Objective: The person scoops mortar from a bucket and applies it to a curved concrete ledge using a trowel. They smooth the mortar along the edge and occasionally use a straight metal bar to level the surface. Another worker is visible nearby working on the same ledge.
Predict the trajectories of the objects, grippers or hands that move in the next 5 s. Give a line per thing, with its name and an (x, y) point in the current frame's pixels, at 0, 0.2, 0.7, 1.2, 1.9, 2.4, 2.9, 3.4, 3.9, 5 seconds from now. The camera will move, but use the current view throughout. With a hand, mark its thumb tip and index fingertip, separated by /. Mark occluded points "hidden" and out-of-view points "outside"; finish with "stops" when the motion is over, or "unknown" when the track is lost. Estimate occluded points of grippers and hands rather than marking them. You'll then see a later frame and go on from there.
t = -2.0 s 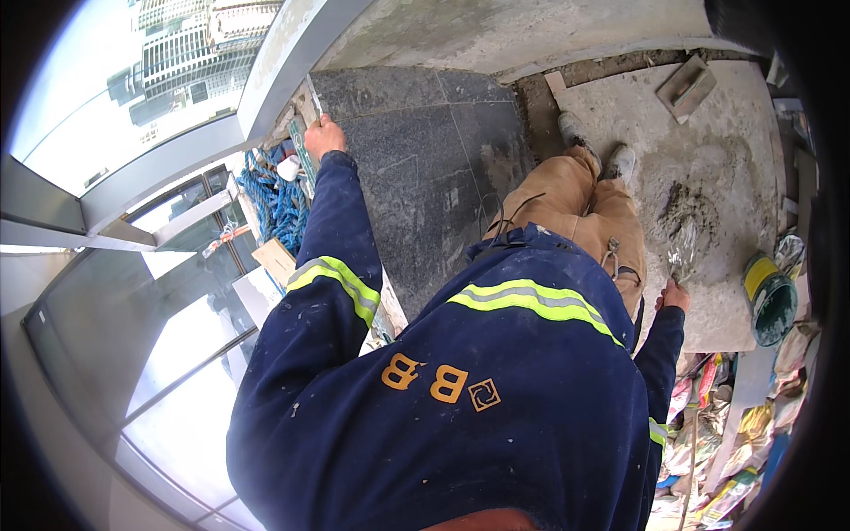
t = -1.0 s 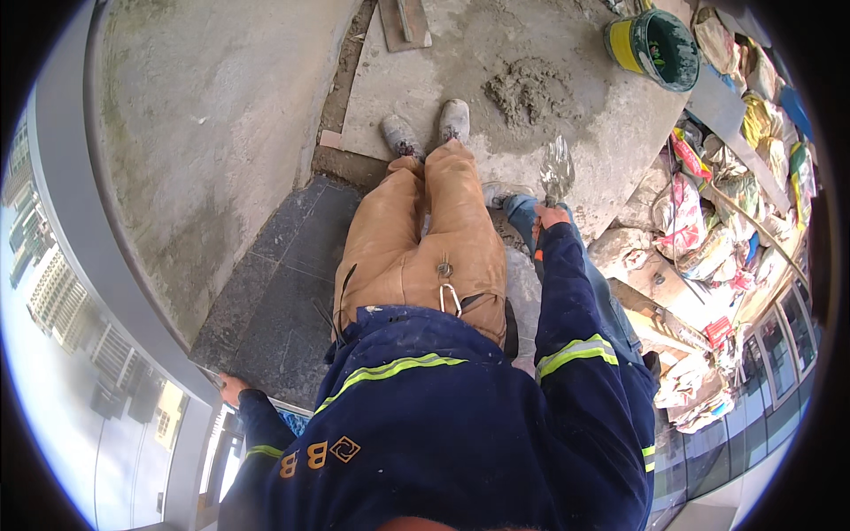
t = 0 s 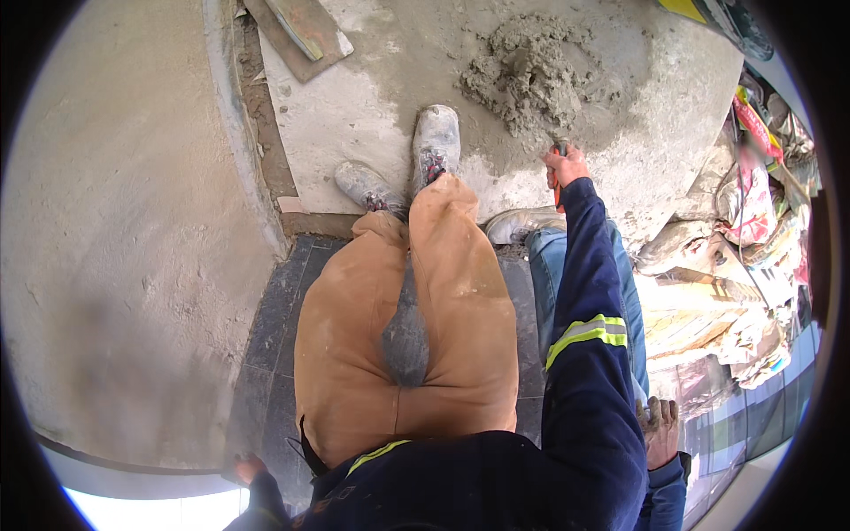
steel trowel with orange handle: (556, 133) (567, 149) (337, 353) (212, 520) (248, 498) (242, 501) (243, 512) (245, 510) (245, 507) (249, 500)
left hand: (249, 455)/(237, 457) (272, 455)/(258, 456) (292, 489)/(289, 490) (278, 497)/(282, 497) (280, 495)/(283, 496) (257, 486)/(259, 488) (255, 485)/(258, 487) (253, 483)/(256, 485) (252, 482)/(255, 482) (252, 483)/(258, 490)
right hand: (543, 155)/(550, 156) (550, 193)/(558, 195) (485, 410)/(497, 374) outside (230, 507)/(231, 506) (223, 511)/(224, 511) (225, 524)/(228, 521) (229, 521)/(228, 519) (230, 517)/(229, 515) (233, 509)/(232, 508)

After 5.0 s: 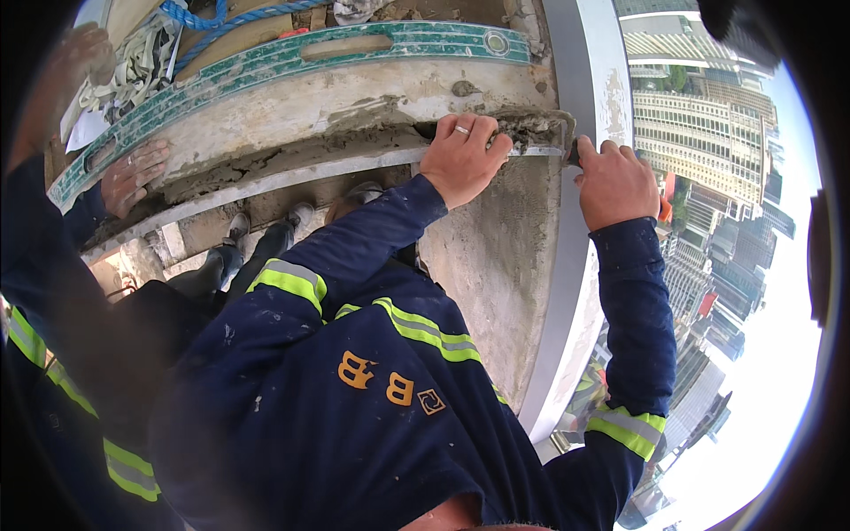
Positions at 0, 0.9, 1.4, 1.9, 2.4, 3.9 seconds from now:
steel trowel with orange handle: (549, 127) (693, 280) (599, 171) (587, 232) (647, 218) hidden
left hand: (499, 159)/(500, 144) (614, 138)/(639, 140) (605, 235)/(630, 223) (545, 251)/(569, 261) (578, 215)/(602, 228) (479, 148)/(477, 135)
right hand: (592, 168)/(596, 160) (633, 201)/(634, 181) (543, 204)/(554, 178) (520, 225)/(520, 211) (539, 212)/(540, 186) (488, 130)/(467, 127)

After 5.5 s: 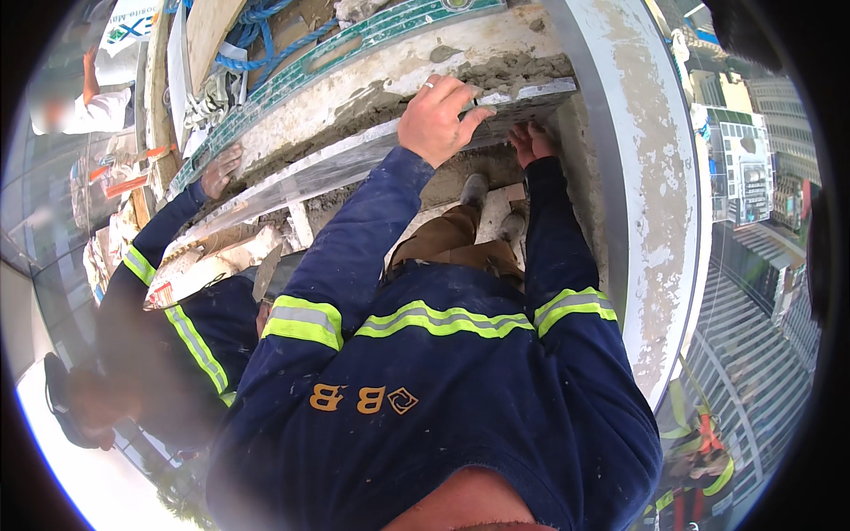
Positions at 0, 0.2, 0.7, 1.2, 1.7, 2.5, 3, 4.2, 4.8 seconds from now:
left hand: (488, 112)/(473, 95) (488, 113)/(472, 96) (483, 109)/(476, 96) (497, 119)/(499, 101) (489, 133)/(498, 99) (488, 137)/(497, 98) (486, 142)/(498, 96) (489, 145)/(495, 99) (496, 149)/(503, 103)
right hand: (531, 122)/(530, 120) (530, 125)/(530, 121) (519, 198)/(514, 199) (541, 215)/(535, 213) (541, 216)/(537, 214) (551, 229)/(547, 226) (551, 235)/(548, 233) (553, 242)/(550, 239) (553, 246)/(550, 244)

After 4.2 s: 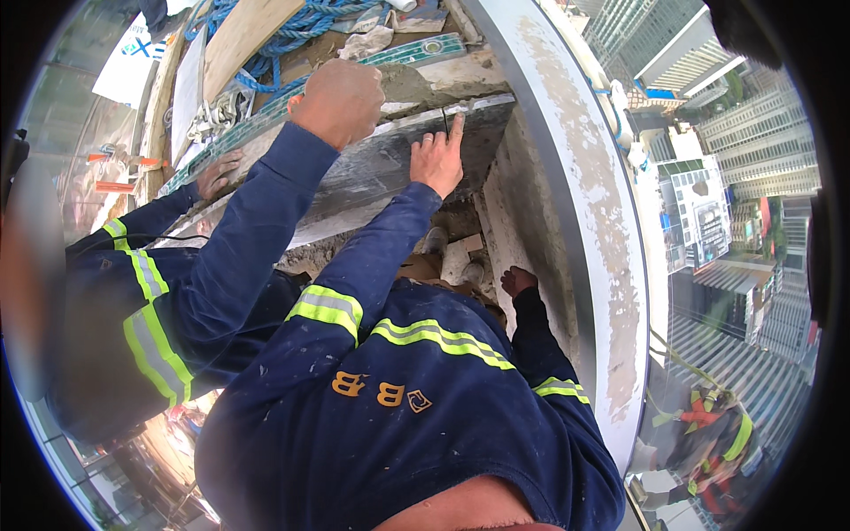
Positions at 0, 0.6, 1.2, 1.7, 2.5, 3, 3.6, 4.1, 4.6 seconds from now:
left hand: (452, 156)/(457, 117) (458, 157)/(463, 117) (438, 129)/(419, 115) (468, 108)/(456, 89) (441, 137)/(412, 118) (355, 313)/(348, 309) (355, 334)/(353, 329) (355, 352)/(351, 357) (425, 410)/(420, 409)
right hand: (513, 268)/(509, 267) (513, 271)/(510, 271) (487, 142)/(481, 156) (485, 136)/(477, 140) (476, 190)/(473, 193) (505, 232)/(501, 237) (513, 243)/(511, 249) (477, 255)/(484, 255) (430, 241)/(435, 236)

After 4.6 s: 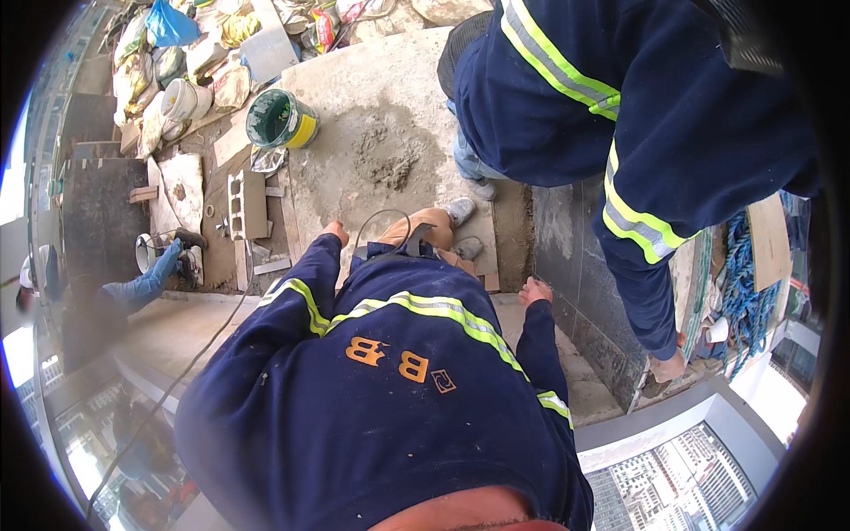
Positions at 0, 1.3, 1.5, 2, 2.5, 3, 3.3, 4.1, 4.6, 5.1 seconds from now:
mallet with wooden handle: hidden (645, 33) (645, 33) (645, 33) (645, 33) (645, 33) (646, 39) outside outside outside
left hand: (341, 236)/(340, 226) (378, 18)/(378, 17) outside outside outside outside outside outside outside (476, 14)/(485, 32)
right hand: (528, 277)/(528, 280) outside outside outside outside (630, 28)/(632, 35) (638, 34)/(639, 43) outside outside (302, 15)/(307, 17)

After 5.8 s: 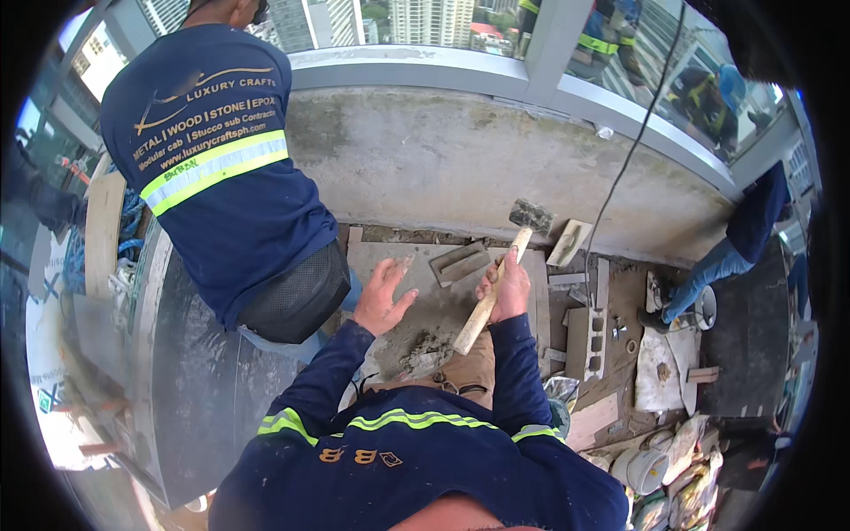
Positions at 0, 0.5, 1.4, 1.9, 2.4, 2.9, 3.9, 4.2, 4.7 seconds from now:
mallet with wooden handle: (506, 265) (458, 165) (379, 176) (412, 167) (411, 175) (418, 165) (445, 178) (456, 177) (486, 174)
left hand: (412, 293)/(406, 262) (392, 187)/(374, 167) (341, 152)/(326, 147) (343, 151)/(327, 146) (330, 155)/(315, 147) (331, 157)/(315, 148) (352, 190)/(338, 177) (366, 168)/(357, 154) (400, 148)/(393, 134)
right hand: (516, 250)/(500, 264) (446, 182)/(449, 197) (379, 202)/(384, 210) (414, 195)/(418, 199) (409, 199)/(414, 201) (412, 188)/(417, 190) (425, 179)/(425, 184) (436, 174)/(436, 179) (468, 171)/(466, 176)

